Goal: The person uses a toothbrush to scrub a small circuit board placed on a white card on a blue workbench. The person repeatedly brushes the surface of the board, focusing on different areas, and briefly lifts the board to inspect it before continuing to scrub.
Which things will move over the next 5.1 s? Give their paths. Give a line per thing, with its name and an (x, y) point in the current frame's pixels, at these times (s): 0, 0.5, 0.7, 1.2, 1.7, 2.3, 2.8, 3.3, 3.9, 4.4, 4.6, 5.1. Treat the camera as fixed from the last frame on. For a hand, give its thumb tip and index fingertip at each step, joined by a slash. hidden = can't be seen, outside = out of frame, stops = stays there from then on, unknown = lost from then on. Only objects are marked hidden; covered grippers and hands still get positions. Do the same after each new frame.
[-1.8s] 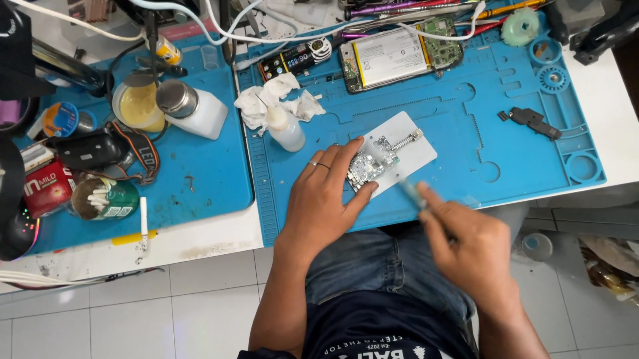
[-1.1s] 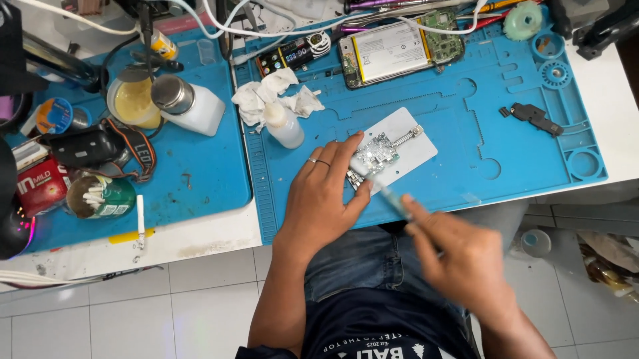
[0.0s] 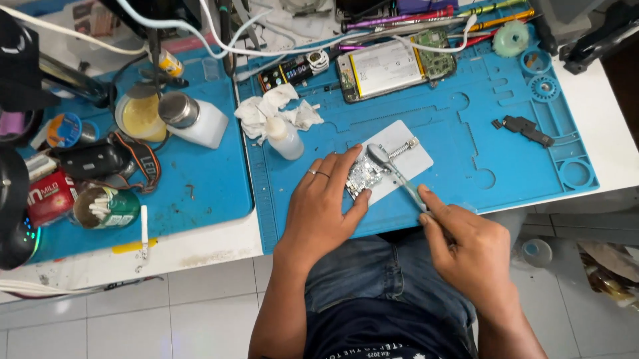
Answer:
teal and white toothbrush: (408, 186) (403, 192) (390, 208) (394, 203) (400, 199) (392, 204) (400, 199) (402, 193) (382, 217) (387, 211) (397, 202) (402, 196)
right hand: (419, 229)/(415, 197) (414, 229)/(409, 199) (410, 236)/(403, 206) (408, 235)/(402, 205) (412, 234)/(408, 202) (411, 235)/(406, 202) (415, 230)/(411, 199) (420, 226)/(412, 197) (410, 239)/(402, 207) (413, 237)/(406, 204) (420, 230)/(415, 199) (423, 230)/(418, 198)

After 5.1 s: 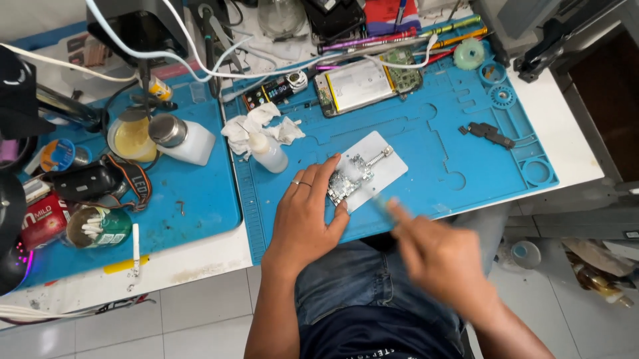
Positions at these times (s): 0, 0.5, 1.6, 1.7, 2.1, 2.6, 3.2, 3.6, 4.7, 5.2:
teal and white toothbrush: (379, 200) (387, 196) (377, 206) (364, 219) (380, 202) (388, 195) (372, 212) (373, 210) (383, 198) (386, 198)
right hand: (401, 231)/(394, 201) (402, 227)/(395, 199) (397, 231)/(391, 202) (391, 240)/(382, 211) (395, 231)/(388, 206) (402, 226)/(395, 197) (393, 235)/(387, 205) (392, 235)/(384, 208) (396, 232)/(389, 202) (398, 234)/(393, 203)

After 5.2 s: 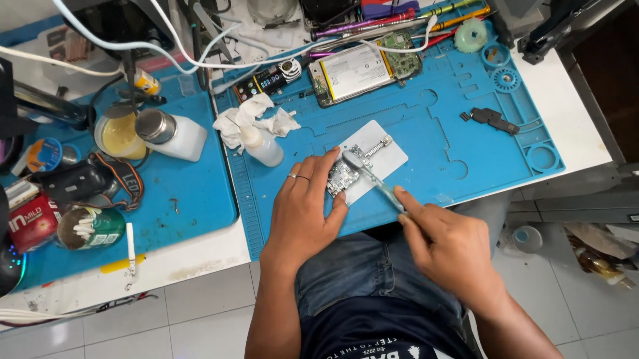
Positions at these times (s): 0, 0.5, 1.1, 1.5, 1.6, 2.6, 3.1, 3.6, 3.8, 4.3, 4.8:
teal and white toothbrush: (386, 191) (383, 194) (382, 194) (364, 216) (382, 194) (364, 217) (372, 208) (369, 210) (386, 187) (370, 206) (361, 213)
right hand: (399, 228)/(393, 197) (397, 229)/(391, 198) (399, 228)/(392, 202) (391, 238)/(380, 210) (397, 229)/(389, 198) (391, 239)/(381, 210) (391, 237)/(386, 205) (392, 230)/(386, 200) (398, 222)/(393, 191) (389, 231)/(381, 204) (386, 237)/(379, 207)

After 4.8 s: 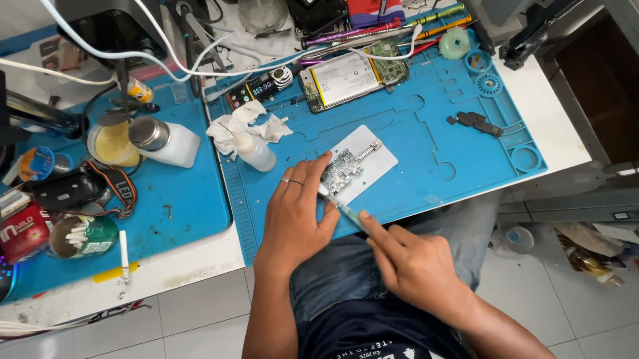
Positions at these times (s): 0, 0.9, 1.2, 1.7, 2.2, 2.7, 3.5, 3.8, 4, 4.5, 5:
teal and white toothbrush: (352, 215) (353, 216) (358, 213) (354, 216) (363, 205) (378, 188) (366, 202) (372, 196) (354, 215) (359, 213) (373, 195)
right hand: (377, 238)/(370, 208) (379, 237)/(369, 209) (382, 235)/(375, 207) (379, 239)/(370, 209) (383, 229)/(376, 200) (388, 222)/(383, 196) (385, 230)/(377, 202) (387, 228)/(381, 198) (379, 237)/(371, 208) (383, 233)/(377, 203) (390, 224)/(382, 196)

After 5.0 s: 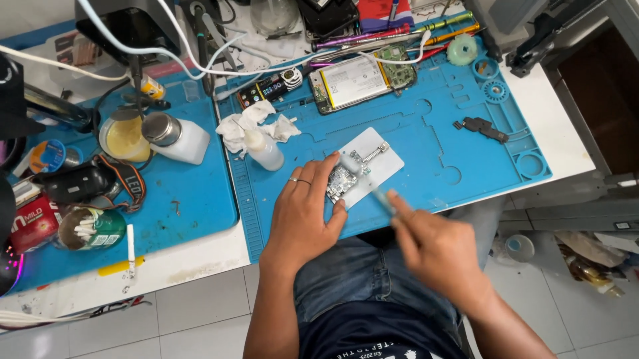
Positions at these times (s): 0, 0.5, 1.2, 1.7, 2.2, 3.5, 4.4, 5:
teal and white toothbrush: (379, 195) (391, 188) (375, 206) (386, 191) (376, 201) (366, 212) (366, 212) (381, 195)
right hand: (396, 225)/(389, 197) (400, 224)/(396, 194) (394, 231)/(389, 200) (398, 225)/(392, 195) (393, 232)/(385, 202) (393, 235)/(385, 205) (390, 237)/(381, 208) (396, 230)/(390, 198)

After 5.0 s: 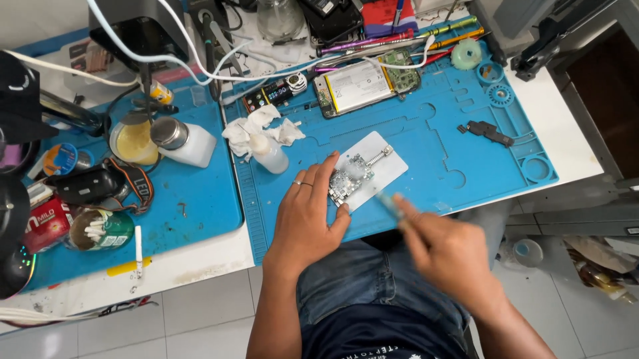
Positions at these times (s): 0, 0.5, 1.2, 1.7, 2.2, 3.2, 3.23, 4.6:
teal and white toothbrush: (384, 199) (366, 216) (372, 210) (377, 206) (387, 196) (367, 219) (374, 211) (374, 212)
right hand: (399, 234)/(393, 203) (390, 241)/(381, 212) (391, 235)/(384, 206) (397, 233)/(390, 203) (399, 229)/(392, 199) (393, 240)/(384, 212) (397, 233)/(390, 204) (396, 235)/(389, 205)

